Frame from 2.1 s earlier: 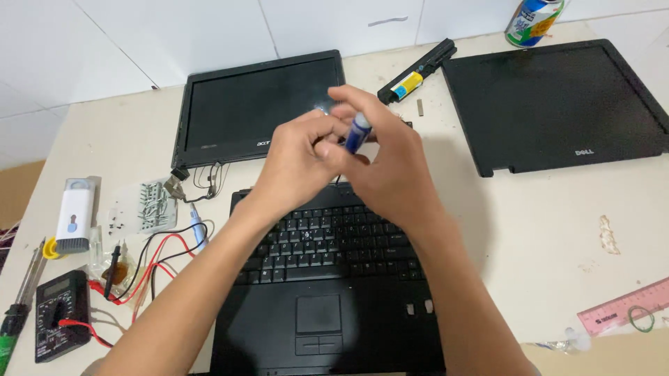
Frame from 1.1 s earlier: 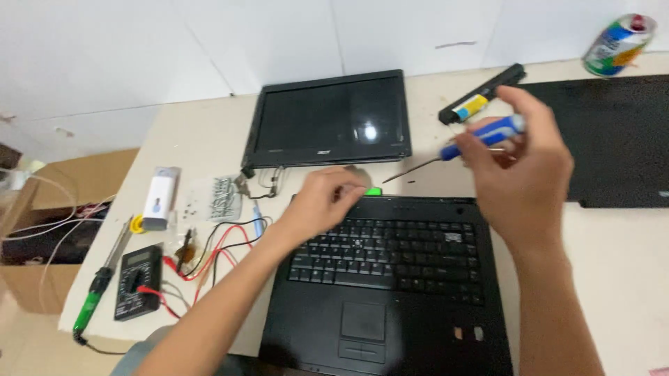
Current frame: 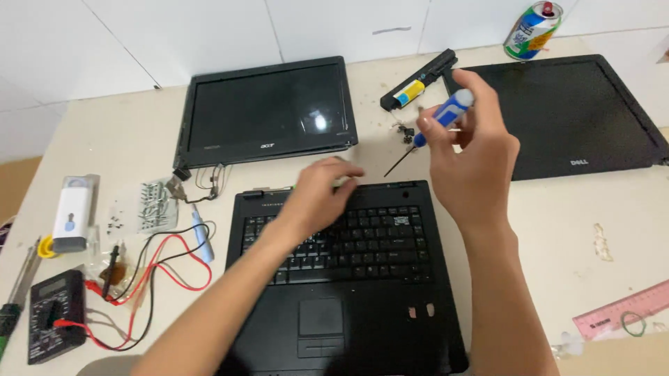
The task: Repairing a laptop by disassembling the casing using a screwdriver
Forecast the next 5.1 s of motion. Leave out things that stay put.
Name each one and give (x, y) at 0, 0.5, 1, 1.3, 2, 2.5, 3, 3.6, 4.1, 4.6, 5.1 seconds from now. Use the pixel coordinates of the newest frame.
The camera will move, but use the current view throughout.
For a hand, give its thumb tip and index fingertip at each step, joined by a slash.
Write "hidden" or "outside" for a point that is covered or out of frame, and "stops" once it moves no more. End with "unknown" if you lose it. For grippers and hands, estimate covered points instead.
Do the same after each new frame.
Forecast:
blue and gray screwdriver: (429, 132) (425, 135) (406, 135) (407, 135) (403, 134) (400, 126) (401, 133) (402, 135) (406, 135) stops
left hand: (352, 183)/(362, 176) (378, 184)/(388, 184) (378, 182)/(391, 180) (379, 182)/(389, 180) (408, 149)/(412, 144) (406, 147)/(417, 139) (403, 144)/(414, 131) (405, 150)/(399, 142) (413, 147)/(402, 141) (406, 154)/(406, 140) (415, 152)/(418, 135)
right hand: (423, 116)/(451, 78) (413, 121)/(438, 81) (392, 135)/(408, 101) (400, 130)/(402, 97) (411, 119)/(399, 89) (403, 115)/(399, 88) (408, 113)/(397, 91) (382, 120)/(388, 101) (384, 119)/(392, 93) (394, 121)/(398, 95) (401, 113)/(411, 82)

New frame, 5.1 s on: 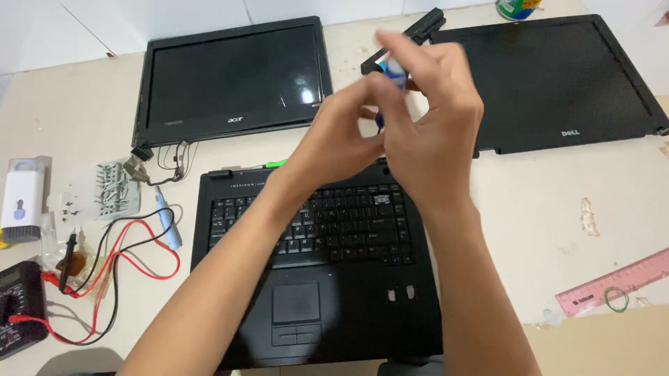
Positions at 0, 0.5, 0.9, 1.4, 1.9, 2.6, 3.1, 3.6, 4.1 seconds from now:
blue and gray screwdriver: (387, 104) (390, 94) (393, 97) (391, 97) (343, 106) (277, 130) (365, 92) (377, 91) (392, 85)
left hand: (396, 123)/(399, 103) (389, 130)/(383, 103) (349, 157)/(367, 147) (323, 158)/(326, 159) (68, 200)/(74, 194) (224, 182)/(237, 166) (223, 173)/(232, 168) stops
right hand: (376, 76)/(386, 36) (370, 89)/(399, 28) (380, 84)/(396, 38) (400, 67)/(414, 21) (344, 82)/(369, 53) (274, 126)/(282, 90) (370, 70)/(397, 43) (383, 69)/(413, 40) (407, 62)/(434, 34)

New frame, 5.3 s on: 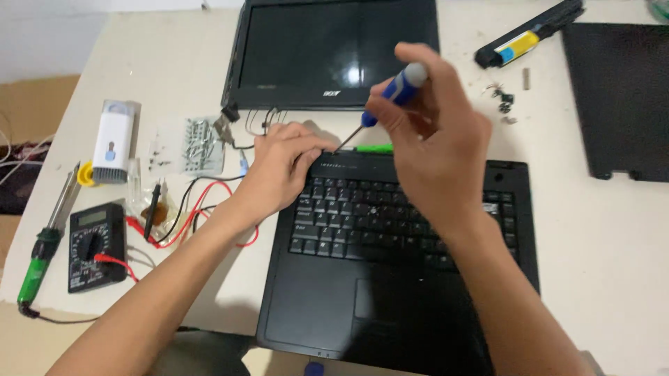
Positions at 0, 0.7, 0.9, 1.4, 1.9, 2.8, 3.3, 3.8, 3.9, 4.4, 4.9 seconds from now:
blue and gray screwdriver: (377, 110) (348, 99) (338, 96) (348, 79) (331, 86) (332, 92) (341, 90) (352, 83) (353, 83) (401, 95) outside
left hand: (314, 150)/(337, 150) (315, 150)/(335, 150) (314, 150)/(337, 150) (315, 149)/(336, 148) (326, 138)/(336, 123) (328, 137)/(316, 150) (335, 142)/(337, 137) (334, 153)/(337, 151) (335, 152)/(337, 150) (306, 155)/(324, 143) (150, 155)/(161, 159)
right hand: (371, 101)/(398, 57) (329, 90)/(350, 54) (312, 98)/(337, 63) (319, 74)/(351, 48) (292, 79)/(304, 52) (316, 79)/(307, 54) (332, 75)/(323, 29) (339, 55)/(331, 13) (338, 55)/(329, 12) (433, 52)/outside (647, 179)/(647, 165)

